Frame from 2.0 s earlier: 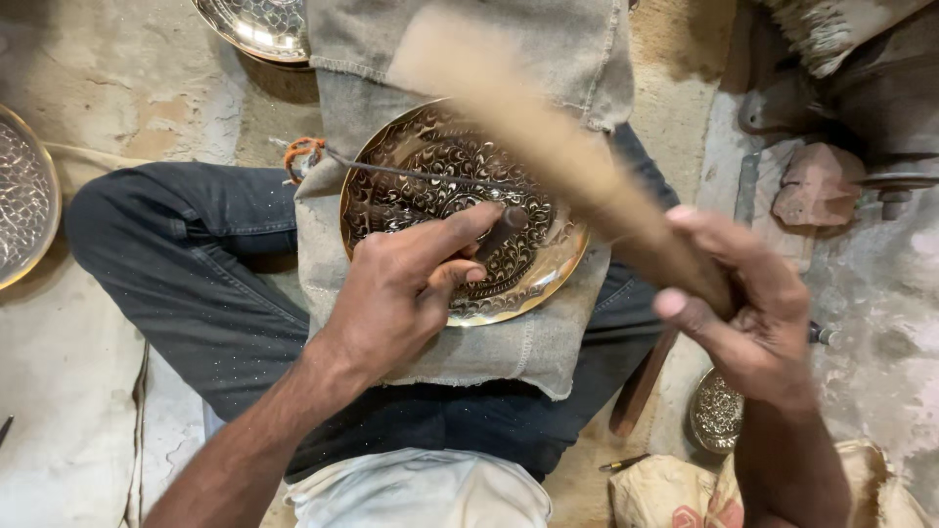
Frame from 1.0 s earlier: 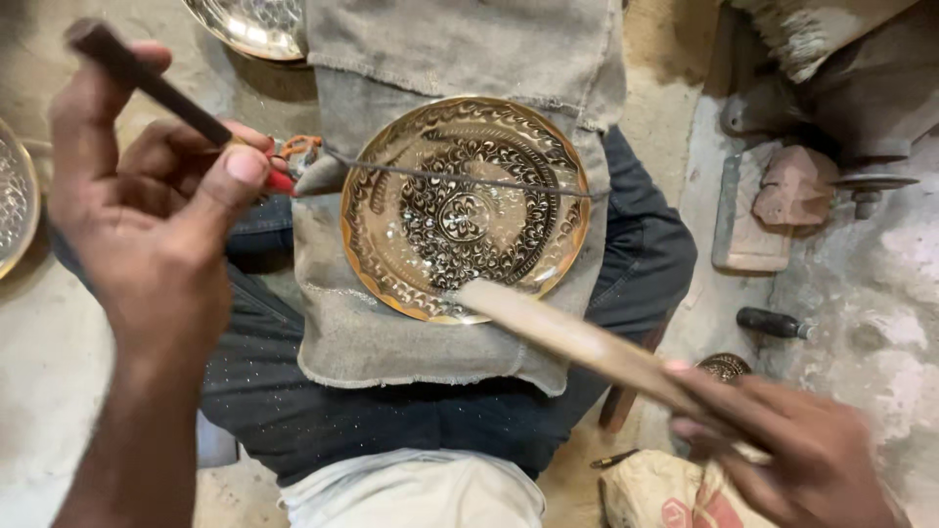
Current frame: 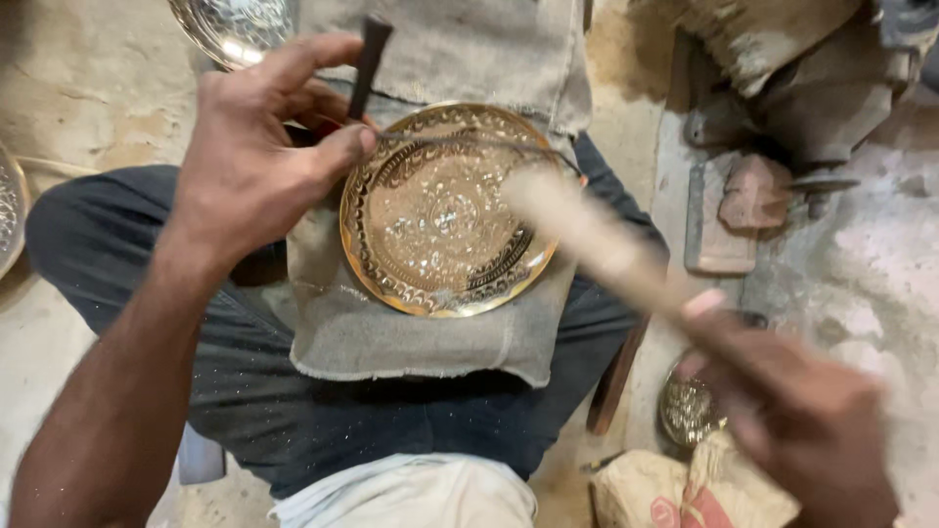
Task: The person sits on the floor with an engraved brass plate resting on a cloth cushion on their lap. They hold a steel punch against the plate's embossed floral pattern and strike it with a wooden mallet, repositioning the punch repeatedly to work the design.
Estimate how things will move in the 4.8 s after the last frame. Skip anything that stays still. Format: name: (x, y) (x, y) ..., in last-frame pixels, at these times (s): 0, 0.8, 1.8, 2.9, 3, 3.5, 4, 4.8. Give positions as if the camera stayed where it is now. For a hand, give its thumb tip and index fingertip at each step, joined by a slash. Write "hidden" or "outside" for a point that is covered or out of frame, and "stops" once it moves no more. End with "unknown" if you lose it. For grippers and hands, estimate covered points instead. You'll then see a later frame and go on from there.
wooden mallet: (646, 282) (564, 319) (566, 204) (527, 262) (549, 192) (544, 200) (626, 244) (647, 294)
red-tipped punch with black handle: (359, 95) (372, 78) (372, 76) (369, 55) (371, 62) (380, 61) (383, 65) (434, 3)
dark cord with orange tie: (462, 142) (461, 131) (457, 99) (464, 107) (463, 104) (463, 106) (467, 114) (450, 117)
left hand: (371, 129)/(372, 51) (372, 121)/(379, 44) (374, 115)/(381, 41) (380, 102)/(388, 20) (377, 109)/(387, 36) (381, 116)/(389, 39) (386, 123)/(390, 40) (409, 24)/outside
right hand: (705, 370)/(702, 312) (630, 368)/(615, 307) (618, 277)/(636, 221) (601, 305)/(595, 260) (623, 269)/(634, 210) (621, 266)/(617, 226) (699, 323)/(703, 261) (729, 362)/(724, 294)

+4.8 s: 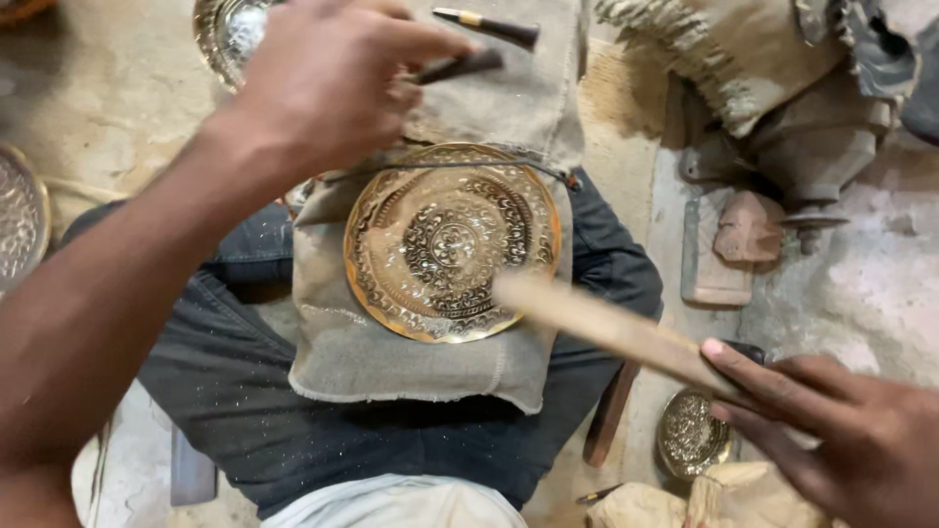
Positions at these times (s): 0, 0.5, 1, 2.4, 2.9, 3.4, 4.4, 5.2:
wooden mallet: (638, 340) (550, 335) (506, 279) (569, 346) (564, 212) (463, 193) (515, 134) (461, 256)
red-tipped punch with black handle: (433, 73) (450, 117) stops
steel-tipped punch with dark handle: (487, 25) (502, 32) hidden (440, 238) (445, 279) (432, 274) (435, 270) (434, 287)
left hand: (414, 84)/(459, 51) (466, 31)/outside outside/(446, 18) (439, 279)/(444, 225) (439, 298)/(440, 256) (422, 302)/(425, 256) (429, 296)/(427, 253) (424, 302)/(430, 271)
right hand: (720, 413)/(713, 343) (637, 394)/(630, 331) (580, 354)/(580, 320) (700, 391)/(669, 333) (616, 328)/(647, 264) (567, 281)/(562, 214) (570, 249)/(549, 185) (564, 295)/(543, 250)

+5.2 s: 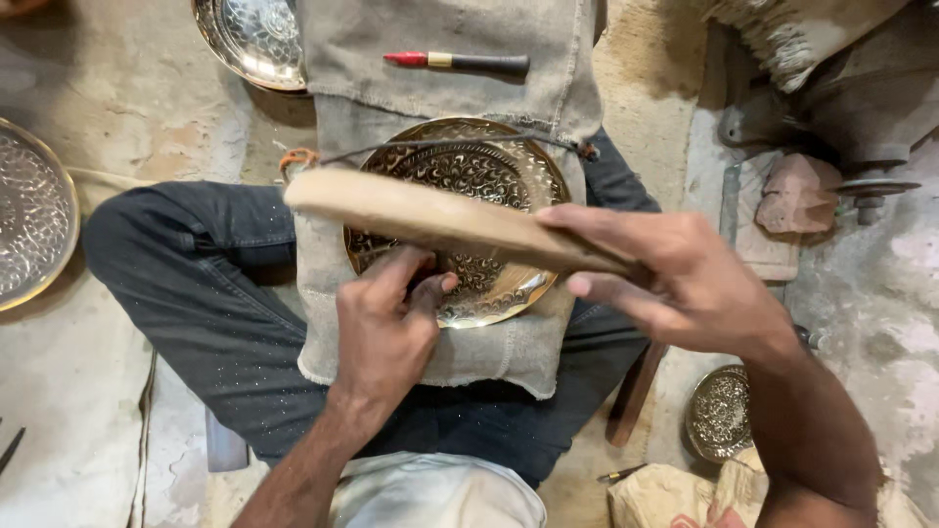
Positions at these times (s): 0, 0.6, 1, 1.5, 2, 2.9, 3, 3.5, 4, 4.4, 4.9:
wooden mallet: (469, 227) (480, 236) (486, 247) (578, 131) (498, 138) (504, 204) (606, 148) (539, 189) (501, 214) (532, 228) (553, 192)
steel-tipped punch with dark handle: (437, 264) (440, 268) (445, 261) (451, 252) (452, 251) (460, 255) (461, 255) (464, 255) (466, 258) (471, 256) (476, 260)
left hand: (433, 278)/(439, 244) (428, 282)/(441, 247) (424, 288)/(452, 255) (442, 272)/(451, 231) (440, 266)/(453, 237) (439, 273)/(463, 240) (439, 275)/(463, 235) (442, 275)/(466, 246) (445, 277)/(465, 248) (462, 273)/(482, 248) (459, 279)/(475, 248)
right hand: (587, 270)/(564, 218) (593, 294)/(572, 228) (596, 321)/(586, 251) (620, 270)/(633, 194) (602, 264)/(602, 185) (590, 292)/(593, 220) (610, 286)/(622, 211) (600, 289)/(624, 215) (588, 321)/(591, 258) (612, 341)/(639, 279) (592, 306)/(624, 237)

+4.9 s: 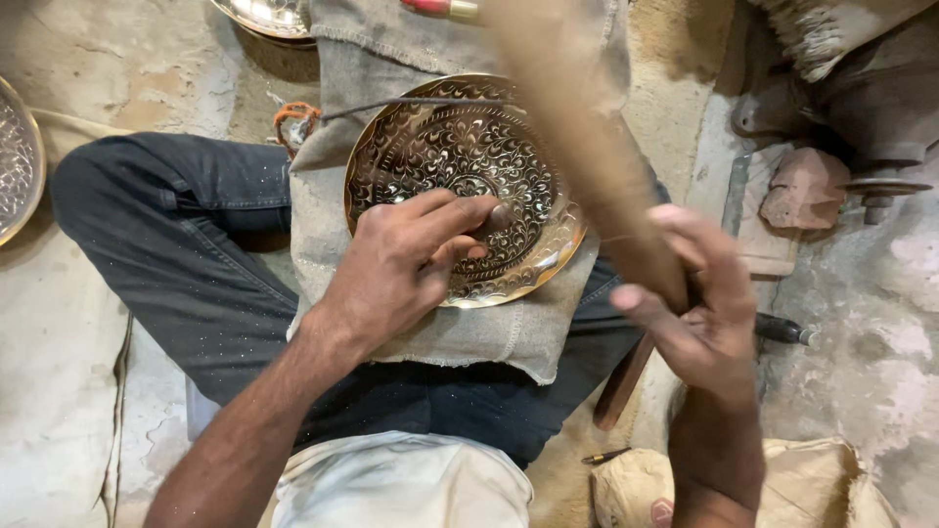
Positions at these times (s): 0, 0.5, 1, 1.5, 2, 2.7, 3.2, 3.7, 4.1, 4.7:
wooden mallet: (587, 147) (820, 134) (623, 123) (565, 131) (607, 125) (583, 139) (493, 185) (492, 162) (494, 177) (489, 177)
steel-tipped punch with dark handle: (489, 224) (486, 216) (495, 208) (496, 208) (489, 206) (458, 208) stops
left hand: (467, 246)/(488, 209) (471, 234)/(495, 193) (455, 229)/(501, 186) (453, 229)/(497, 189) (461, 221)/(502, 182) (443, 224)/(473, 183) (438, 226)/(451, 200) (437, 229)/(455, 188) (429, 231)/(459, 189) (441, 232)/(464, 205)
right hand: (622, 284)/(670, 204) (729, 269)/(804, 204) (638, 263)/(691, 186) (616, 276)/(659, 199) (649, 274)/(718, 204) (630, 296)/(690, 228) (602, 266)/(641, 188) (587, 276)/(607, 194) (589, 289)/(607, 215) (586, 278)/(624, 205)

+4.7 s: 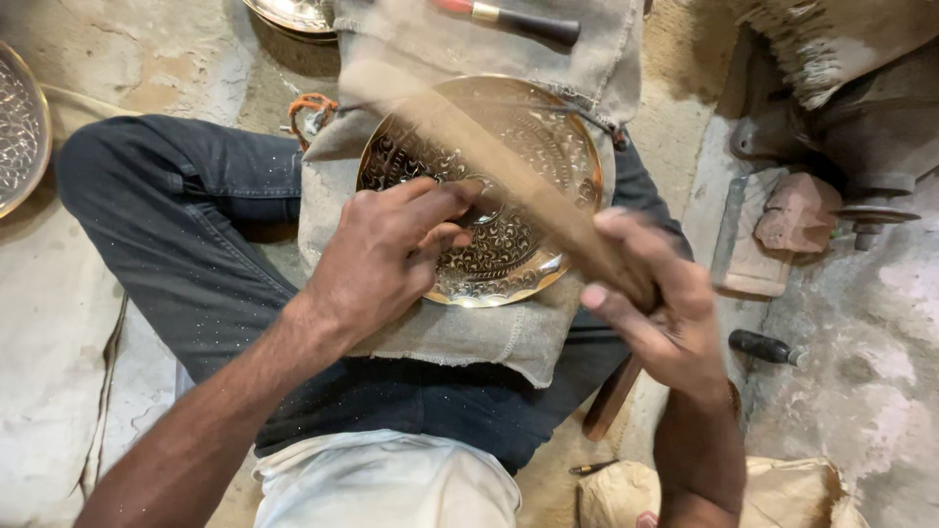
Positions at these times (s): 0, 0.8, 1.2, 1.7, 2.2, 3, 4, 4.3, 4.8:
wooden mallet: (506, 176) (518, 175) (708, 130) (686, 158) (589, 176) (591, 174) (609, 217) (674, 198) (732, 172)
left hand: (453, 230)/(479, 203) (453, 231)/(481, 186) (452, 229)/(480, 192) (459, 227)/(482, 196) (453, 229)/(480, 201) (450, 223)/(495, 186) (457, 229)/(491, 191) stops
right hand: (600, 286)/(643, 214) (585, 289)/(613, 222) (617, 296)/(662, 221) (608, 303)/(670, 233) (597, 307)/(643, 239) (583, 311)/(621, 247) (591, 347)/(592, 319) (603, 340)/(599, 311) (607, 333)/(605, 301)

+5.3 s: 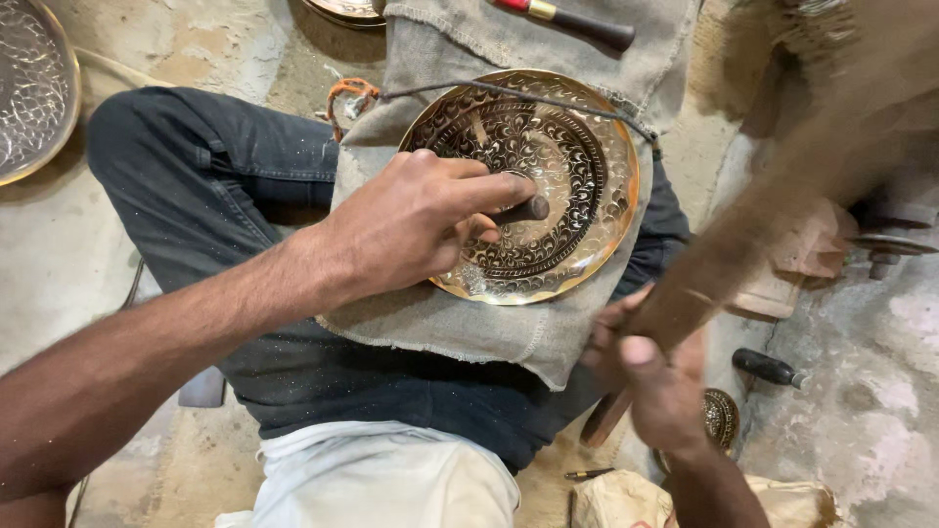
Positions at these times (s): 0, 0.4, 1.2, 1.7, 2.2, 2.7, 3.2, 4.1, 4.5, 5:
wooden mallet: (770, 198) (607, 200) (701, 246) (596, 289) (683, 312) (559, 293) (642, 314) (695, 108) (626, 100) (577, 153)
steel-tipped punch with dark handle: (516, 213) (516, 215) (518, 218) (519, 220) (523, 221) (521, 221) (524, 224) (472, 185) (495, 219) (499, 210)
left hand: (491, 222)/(528, 187) (481, 214)/(524, 196) (489, 229)/(528, 201) (482, 227)/(535, 202) (493, 236)/(536, 206) (498, 236)/(537, 208) (497, 234)/(546, 208) (473, 211)/(491, 164) (491, 238)/(510, 194) (481, 228)/(503, 194)
right hand: (629, 342)/(626, 312) (601, 338)/(605, 316) (606, 354)/(606, 331) (586, 406)/(586, 379) (580, 405)/(574, 377) (552, 404)/(547, 383) (553, 403)/(546, 369) (602, 217)/(668, 190) (624, 235)/(695, 179) (641, 280)/(656, 207)

